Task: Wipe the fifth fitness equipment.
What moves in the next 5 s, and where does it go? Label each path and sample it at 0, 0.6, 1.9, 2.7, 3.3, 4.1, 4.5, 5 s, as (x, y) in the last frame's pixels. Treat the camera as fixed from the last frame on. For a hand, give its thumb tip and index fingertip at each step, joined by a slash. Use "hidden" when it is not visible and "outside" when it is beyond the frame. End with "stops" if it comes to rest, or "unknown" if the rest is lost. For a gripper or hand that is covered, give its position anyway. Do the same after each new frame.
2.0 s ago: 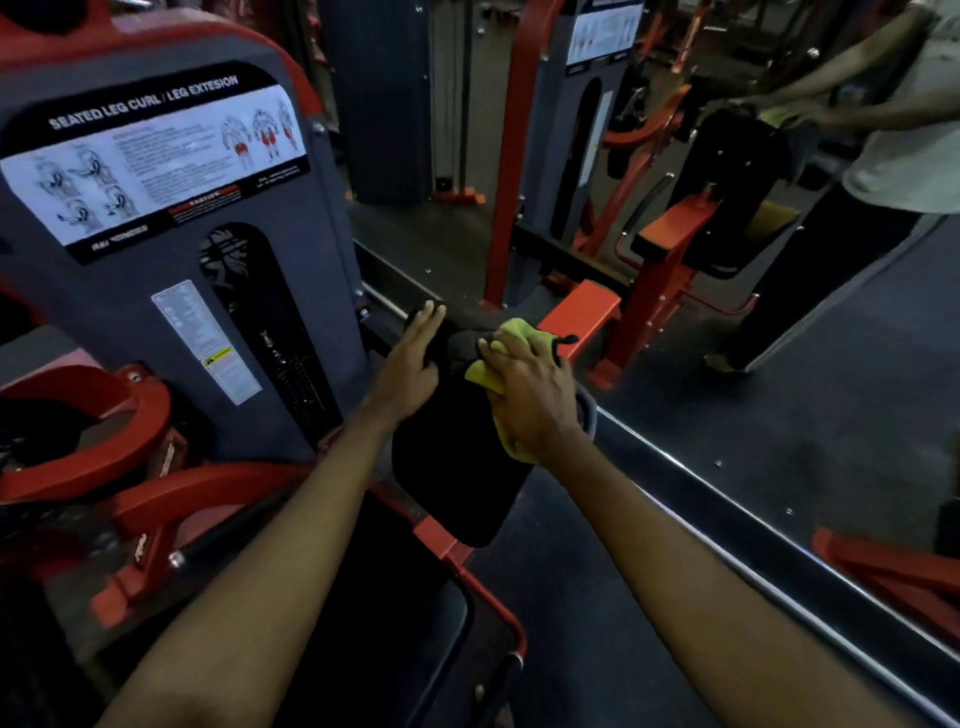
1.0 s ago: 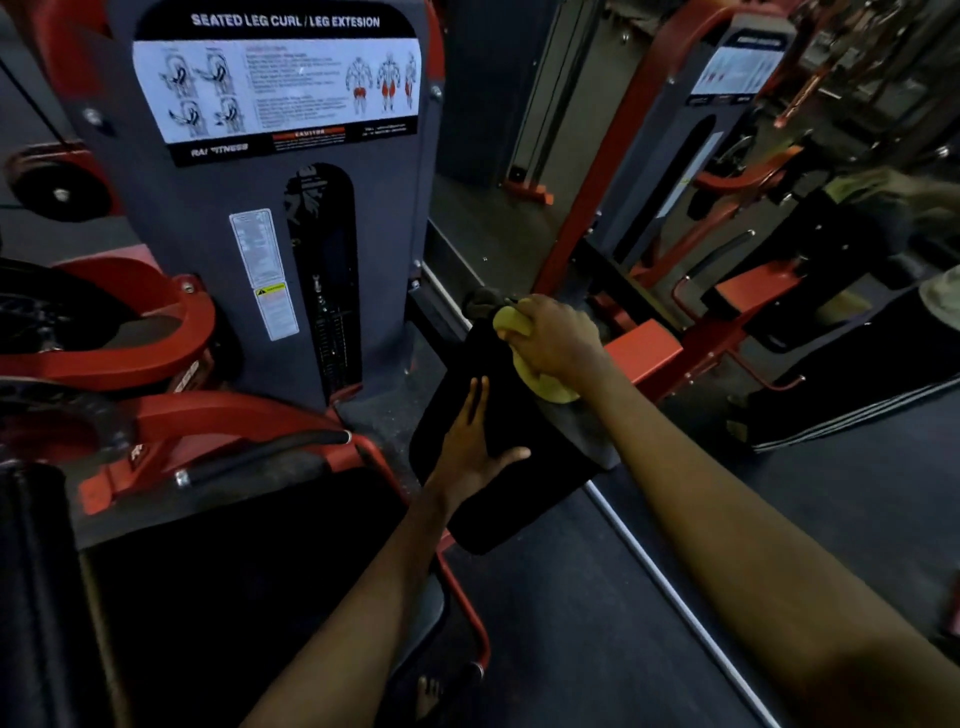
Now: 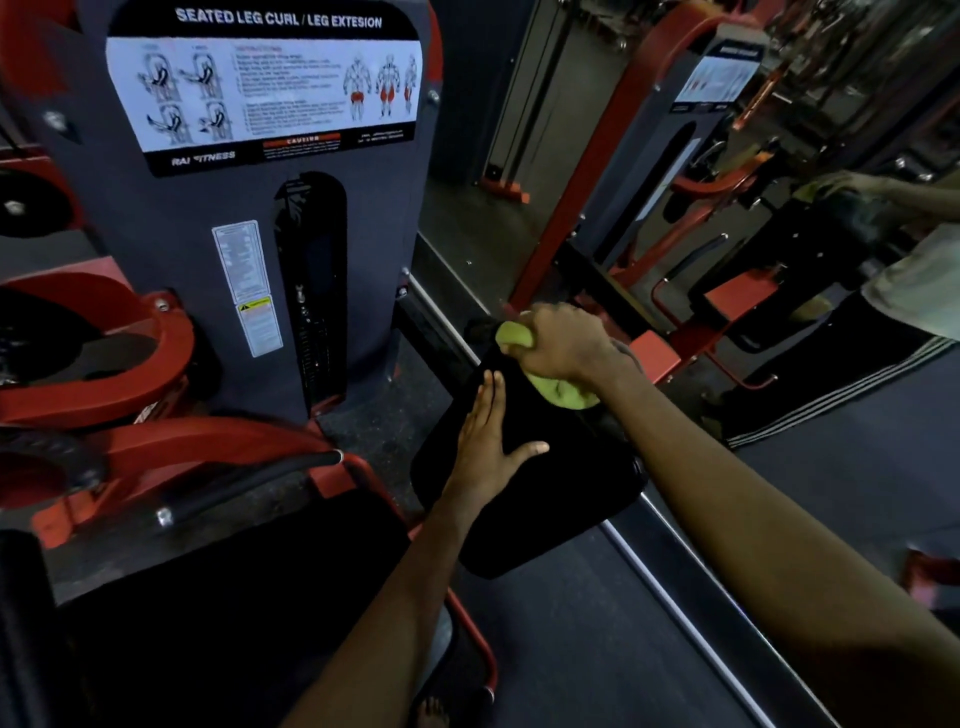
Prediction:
green and gray cleaning cloth: (546, 372) (527, 351) (641, 436) (597, 534) (551, 544) (522, 555) (512, 564) (500, 588)
left hand: (549, 440)/(493, 372) (544, 443)/(485, 382) (567, 430)/(579, 384) (582, 443)/(596, 392) (609, 478)/(634, 422) (612, 481)/(635, 423) (608, 479)/(630, 423) (550, 473)/(559, 422)
right hand: (507, 349)/(528, 331) (489, 350)/(506, 329) (620, 448)/(646, 407) (605, 516)/(635, 506) (578, 535)/(585, 535) (559, 545)/(556, 547) (555, 561)/(540, 557) (533, 565)/(535, 565)

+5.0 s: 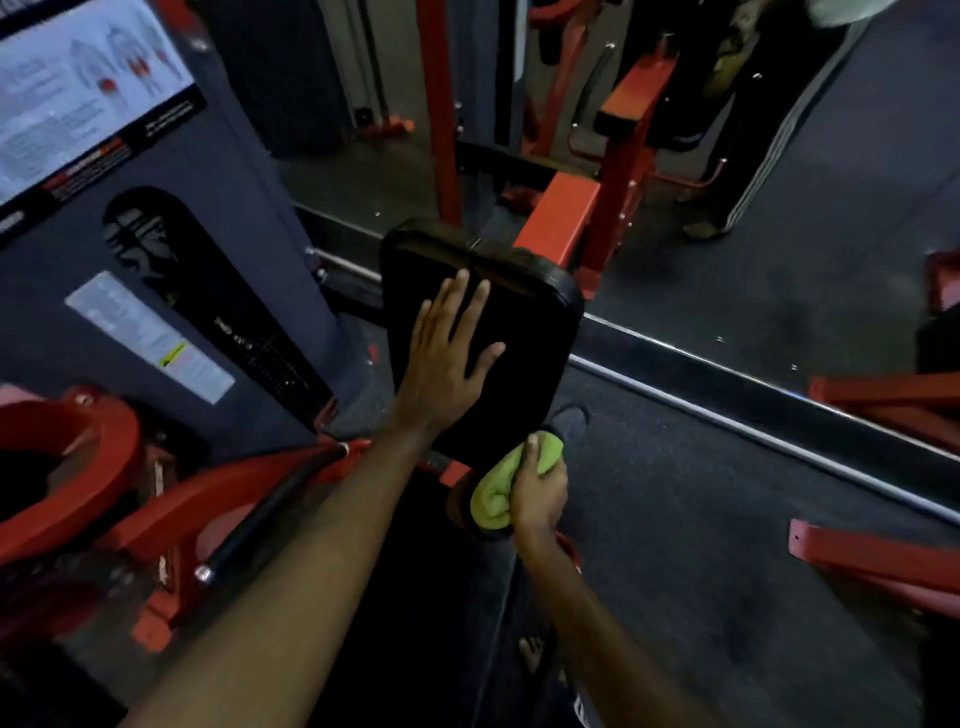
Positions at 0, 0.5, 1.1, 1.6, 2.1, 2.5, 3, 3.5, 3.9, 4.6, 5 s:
green and gray cleaning cloth: (510, 477) (419, 330) (431, 365) (434, 382) (441, 349) (428, 344) (438, 322) (486, 313) (458, 335) (442, 382) (407, 375)
left hand: (485, 348)/(467, 295) (403, 520)/(382, 495) (424, 581)/(386, 541) (426, 576)/(387, 540) (450, 440)/(411, 417) (463, 423)/(417, 391) (466, 419)/(418, 381) (469, 423)/(418, 383) (463, 424)/(417, 387) (505, 467)/(455, 438) (510, 474)/(464, 448)
right hand: (527, 441)/(535, 442) (427, 369)/(395, 339) (433, 383)/(408, 356) (433, 406)/(406, 383) (445, 368)/(415, 337) (430, 363)/(404, 335) (441, 337)/(409, 299) (481, 340)/(451, 290) (451, 352)/(430, 318) (436, 405)/(416, 377) (405, 396)/(385, 373)

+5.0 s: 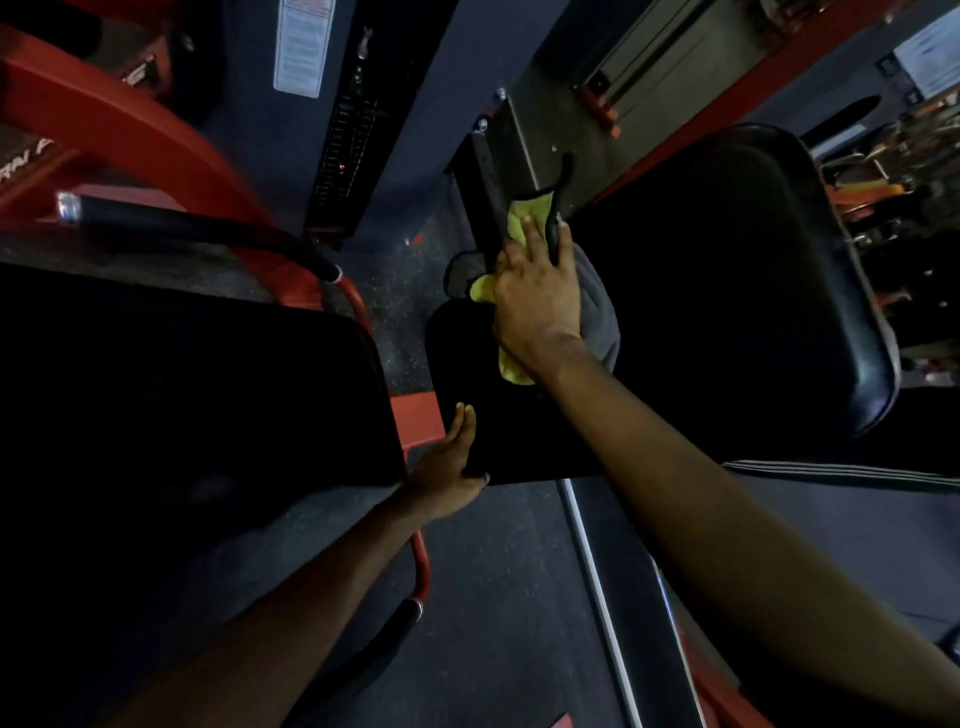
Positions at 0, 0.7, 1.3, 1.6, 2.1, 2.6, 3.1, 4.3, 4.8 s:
green and gray cleaning cloth: (531, 282) (508, 335) (472, 343) (502, 391) (506, 428) (534, 429) (600, 393) (517, 290) (534, 291)
left hand: (487, 474)/(471, 403) (481, 490)/(468, 416) (463, 492)/(461, 428) (432, 460)/(448, 435) (460, 369)/(467, 343) (481, 377)/(466, 335) (491, 392)/(466, 338) (453, 398)/(449, 351) (478, 358)/(457, 334)
right hand: (509, 297)/(510, 255) (474, 349)/(468, 318) (441, 363)/(440, 334) (474, 414)/(467, 377) (476, 456)/(469, 416) (524, 471)/(515, 408) (576, 405)/(572, 357) (494, 285)/(493, 264) (508, 284)/(506, 255)

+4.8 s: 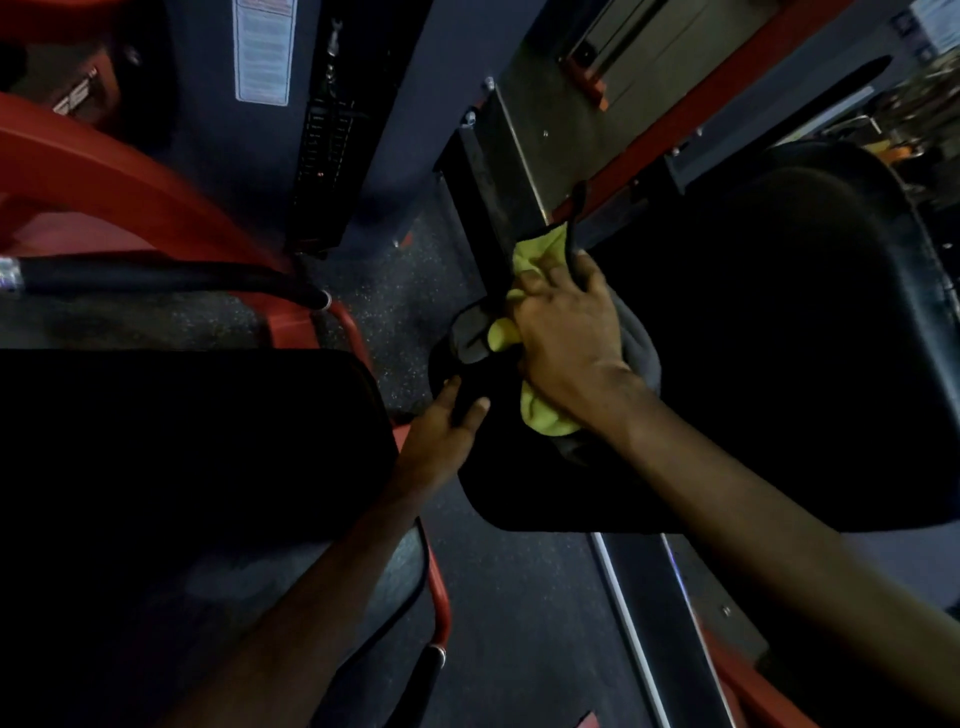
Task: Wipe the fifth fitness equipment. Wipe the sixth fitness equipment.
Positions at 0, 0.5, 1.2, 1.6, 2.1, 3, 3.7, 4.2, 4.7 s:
green and gray cleaning cloth: (552, 330) (621, 294) (709, 267) (783, 255) (905, 383) (945, 506) outside outside hidden
left hand: (491, 399)/(465, 369) (553, 405)/(527, 319) (610, 403)/(574, 319) (671, 390)/(632, 292) (680, 366)/(676, 275) (854, 368)/(933, 253) (901, 353)/(947, 252) outside unknown
right hand: (523, 326)/(517, 289) (589, 293)/(588, 253) (674, 259)/(669, 210) (750, 252)/(751, 177) (836, 401)/(910, 291) (912, 529)/outside outside outside unknown

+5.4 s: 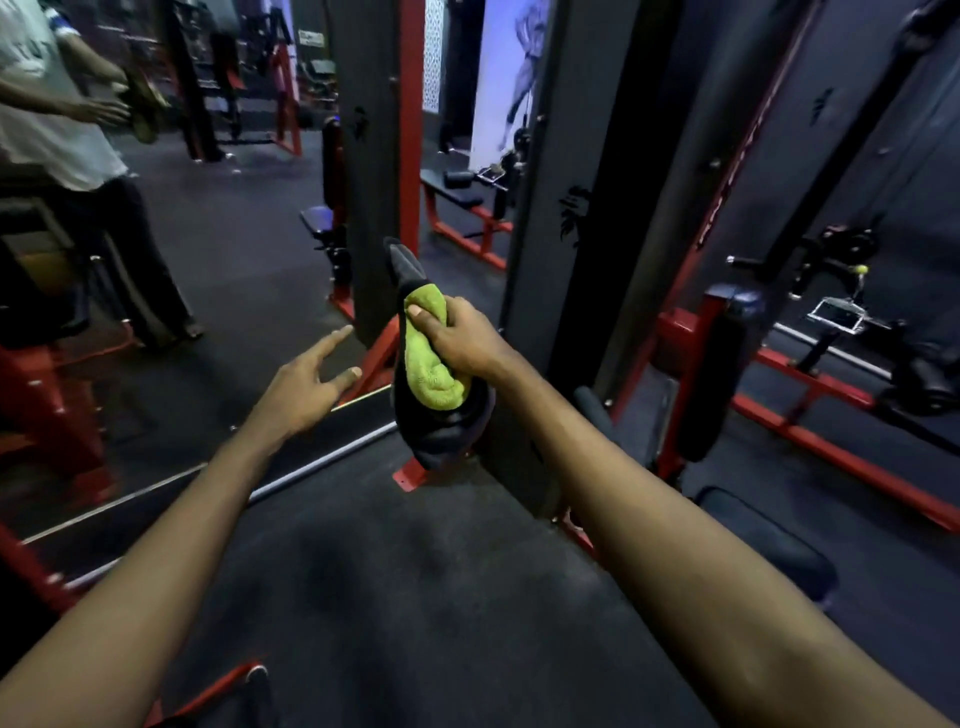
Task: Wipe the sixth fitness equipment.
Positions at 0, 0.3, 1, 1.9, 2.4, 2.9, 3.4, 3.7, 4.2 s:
green and gray cleaning cloth: (435, 363) (480, 368) (710, 404) (891, 398) (852, 365) (774, 332) (761, 339) (763, 334) (761, 312)
left hand: (360, 371)/(353, 324) (411, 382)/(408, 331) (641, 388)/(652, 367) (815, 344)/(824, 316) (772, 327)/(773, 304) (749, 310)/(741, 290) stops
right hand: (415, 309)/(420, 328) (460, 312)/(465, 331) (706, 348)/(703, 372) (890, 349)/(884, 366) (846, 326)/(839, 341) (774, 305)/(769, 308) (769, 309)/(759, 309) (767, 312)/(758, 306) (760, 307)/(757, 295)

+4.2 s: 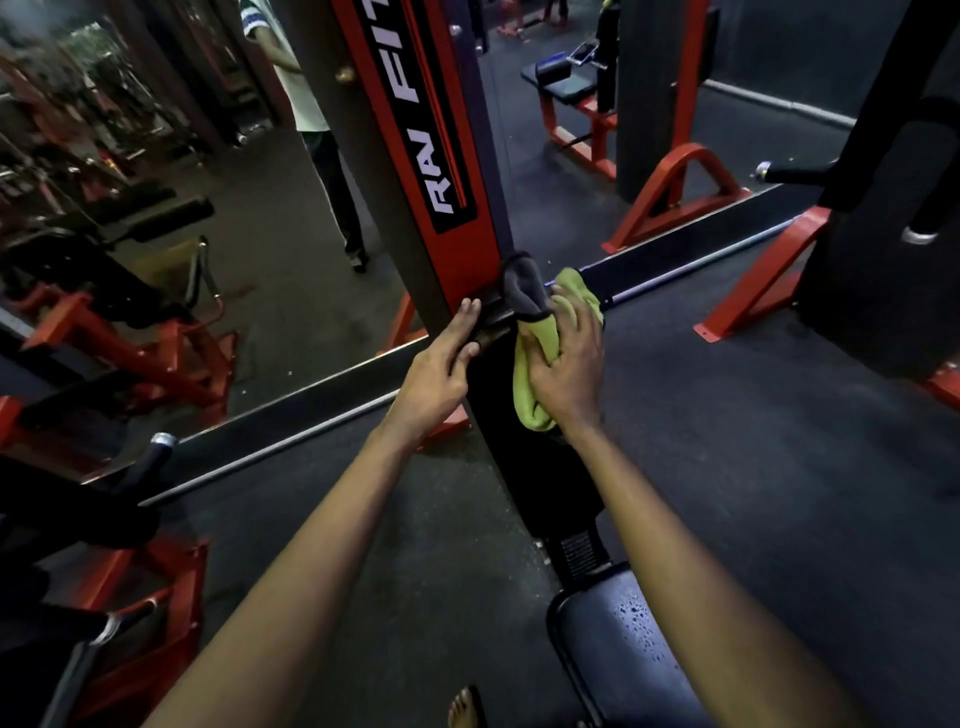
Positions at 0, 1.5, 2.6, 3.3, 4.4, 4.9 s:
green and gray cleaning cloth: (543, 342) (520, 334) (503, 358) (495, 387) (514, 459) (512, 452)
left hand: (471, 347)/(475, 302) (505, 398)/(456, 365) (567, 497)/(512, 458) (572, 524)/(527, 475) (593, 611)/(550, 578) (576, 565)/(526, 539)
right hand: (531, 335)/(549, 305) (504, 355)/(493, 310) (505, 387)/(457, 359) (491, 439)/(475, 424) (511, 490)/(497, 475) (510, 489)/(495, 468)

